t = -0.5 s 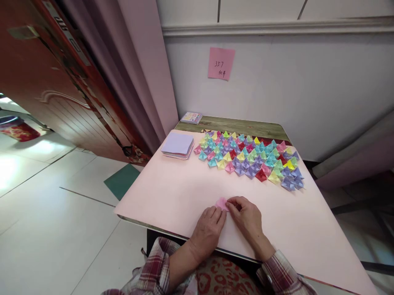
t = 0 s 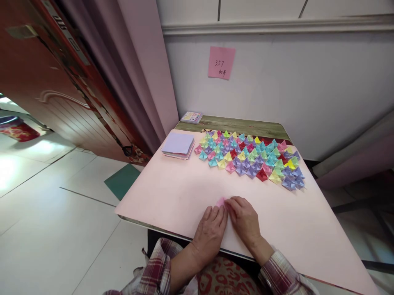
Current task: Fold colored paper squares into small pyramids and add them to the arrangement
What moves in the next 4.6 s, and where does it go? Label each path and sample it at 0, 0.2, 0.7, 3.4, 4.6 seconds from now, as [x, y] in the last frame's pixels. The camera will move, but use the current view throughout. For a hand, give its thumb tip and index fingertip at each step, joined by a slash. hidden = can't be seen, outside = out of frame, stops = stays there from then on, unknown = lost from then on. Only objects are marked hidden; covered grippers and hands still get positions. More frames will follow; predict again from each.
pink origami paper: [221, 202] [219, 203] [214, 206] [218, 200] [234, 174]
right hand: [229, 206]/[225, 203] [228, 213]/[218, 203] [226, 214]/[217, 202] [224, 201]/[221, 197] [239, 166]/[238, 170]

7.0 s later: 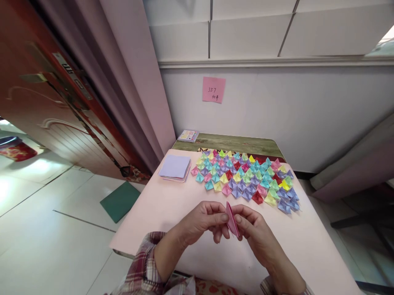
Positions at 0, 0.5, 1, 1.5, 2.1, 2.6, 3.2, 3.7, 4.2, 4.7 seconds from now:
pink origami paper: [232, 220] [227, 212] [229, 209] [233, 213] [231, 208] [229, 205] [230, 206] [230, 210] [233, 210] [236, 213]
left hand: [230, 216]/[230, 224] [232, 217]/[225, 205] [238, 218]/[235, 219] [232, 210]/[235, 226] [228, 207]/[236, 217] [229, 206]/[234, 215] [234, 214]/[235, 215] [236, 218]/[235, 220] [233, 212]/[235, 216] [232, 218]/[232, 212]
right hand: [235, 214]/[229, 212] [232, 214]/[237, 217] [232, 212]/[230, 208] [235, 215]/[231, 209] [240, 220]/[227, 209] [234, 211]/[231, 205] [234, 212]/[233, 207] [234, 214]/[233, 219] [236, 213]/[233, 211] [241, 218]/[240, 214]

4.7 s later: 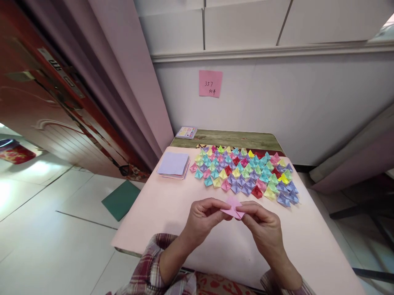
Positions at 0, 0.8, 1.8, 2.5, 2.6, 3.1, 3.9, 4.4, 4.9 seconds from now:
pink origami paper: [233, 209] [232, 203] [231, 223] [232, 210] [233, 209] [234, 219] [229, 207] [229, 214] [224, 211]
left hand: [230, 214]/[230, 208] [229, 206]/[227, 203] [231, 214]/[226, 219] [231, 212]/[228, 210] [230, 211]/[226, 207] [237, 220]/[233, 217] [228, 208]/[230, 211] [228, 211]/[229, 218] [232, 216]/[224, 199]
right hand: [239, 214]/[237, 210] [236, 208]/[240, 214] [231, 214]/[234, 223] [238, 206]/[237, 212] [238, 206]/[238, 212] [235, 210]/[235, 217] [236, 214]/[235, 213] [232, 212]/[230, 213] [230, 213]/[231, 212]

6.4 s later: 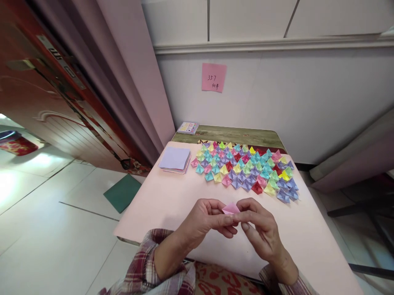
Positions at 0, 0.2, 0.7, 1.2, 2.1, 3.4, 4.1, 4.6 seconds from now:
pink origami paper: [231, 210] [232, 210] [230, 208] [230, 207] [233, 209] [226, 216] [233, 212] [231, 212]
left hand: [236, 220]/[237, 217] [236, 215]/[236, 213] [235, 214]/[234, 216] [234, 211]/[233, 209] [232, 213]/[234, 212] [229, 212]/[225, 221] [206, 205]/[205, 196] [210, 210]/[213, 208]
right hand: [244, 223]/[232, 219] [248, 216]/[238, 206] [233, 213]/[234, 218] [235, 212]/[234, 214] [236, 214]/[235, 213] [229, 215]/[231, 208] [240, 211]/[240, 204] [233, 210]/[233, 208]

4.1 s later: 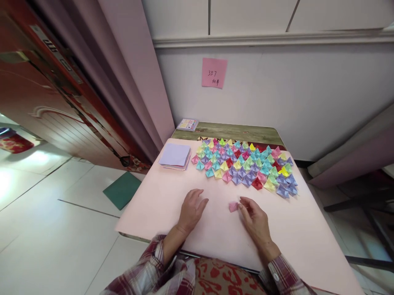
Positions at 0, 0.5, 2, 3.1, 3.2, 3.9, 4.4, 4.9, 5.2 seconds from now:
pink origami paper: [233, 206] [232, 207] [229, 216] [230, 219] [230, 218] [229, 219] [228, 219] [230, 219] [229, 215]
left hand: [206, 200]/[206, 192] [211, 205]/[214, 203] [227, 216]/[230, 214] [228, 216]/[229, 219] [228, 216]/[229, 219] [222, 214]/[223, 216] [219, 216]/[224, 218] [226, 218]/[226, 219] [227, 218]/[226, 218]
right hand: [240, 206]/[240, 199] [233, 204]/[233, 203] [234, 216]/[230, 212] [235, 219]/[235, 218] [236, 219]/[234, 218] [236, 219]/[233, 217] [237, 220]/[233, 218] [236, 220]/[232, 219] [233, 217]/[231, 215]

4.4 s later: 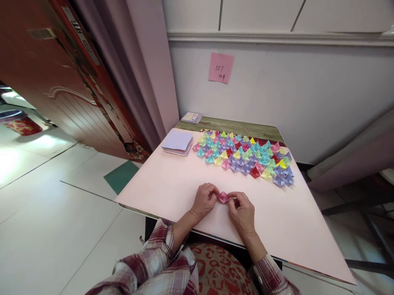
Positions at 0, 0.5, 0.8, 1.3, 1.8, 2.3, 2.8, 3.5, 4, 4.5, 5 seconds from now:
pink origami paper: [223, 197] [224, 197] [224, 195] [223, 196] [224, 198] [225, 198] [224, 196] [222, 194] [223, 195] [224, 196] [218, 190]
left hand: [215, 195]/[219, 196] [221, 196]/[220, 198] [222, 197]/[221, 198] [222, 195]/[222, 197] [221, 196]/[224, 197] [224, 195]/[223, 197] [222, 195]/[223, 197] [219, 192]/[219, 192] [221, 192]/[221, 192] [221, 194]/[220, 193] [212, 185]/[212, 186]
right hand: [231, 199]/[228, 198] [231, 199]/[227, 198] [227, 197]/[226, 195] [228, 197]/[227, 198] [227, 196]/[228, 199] [229, 195]/[230, 203] [227, 196]/[226, 197] [224, 195]/[225, 198] [225, 196]/[225, 199] [227, 201]/[227, 204] [233, 201]/[232, 189]

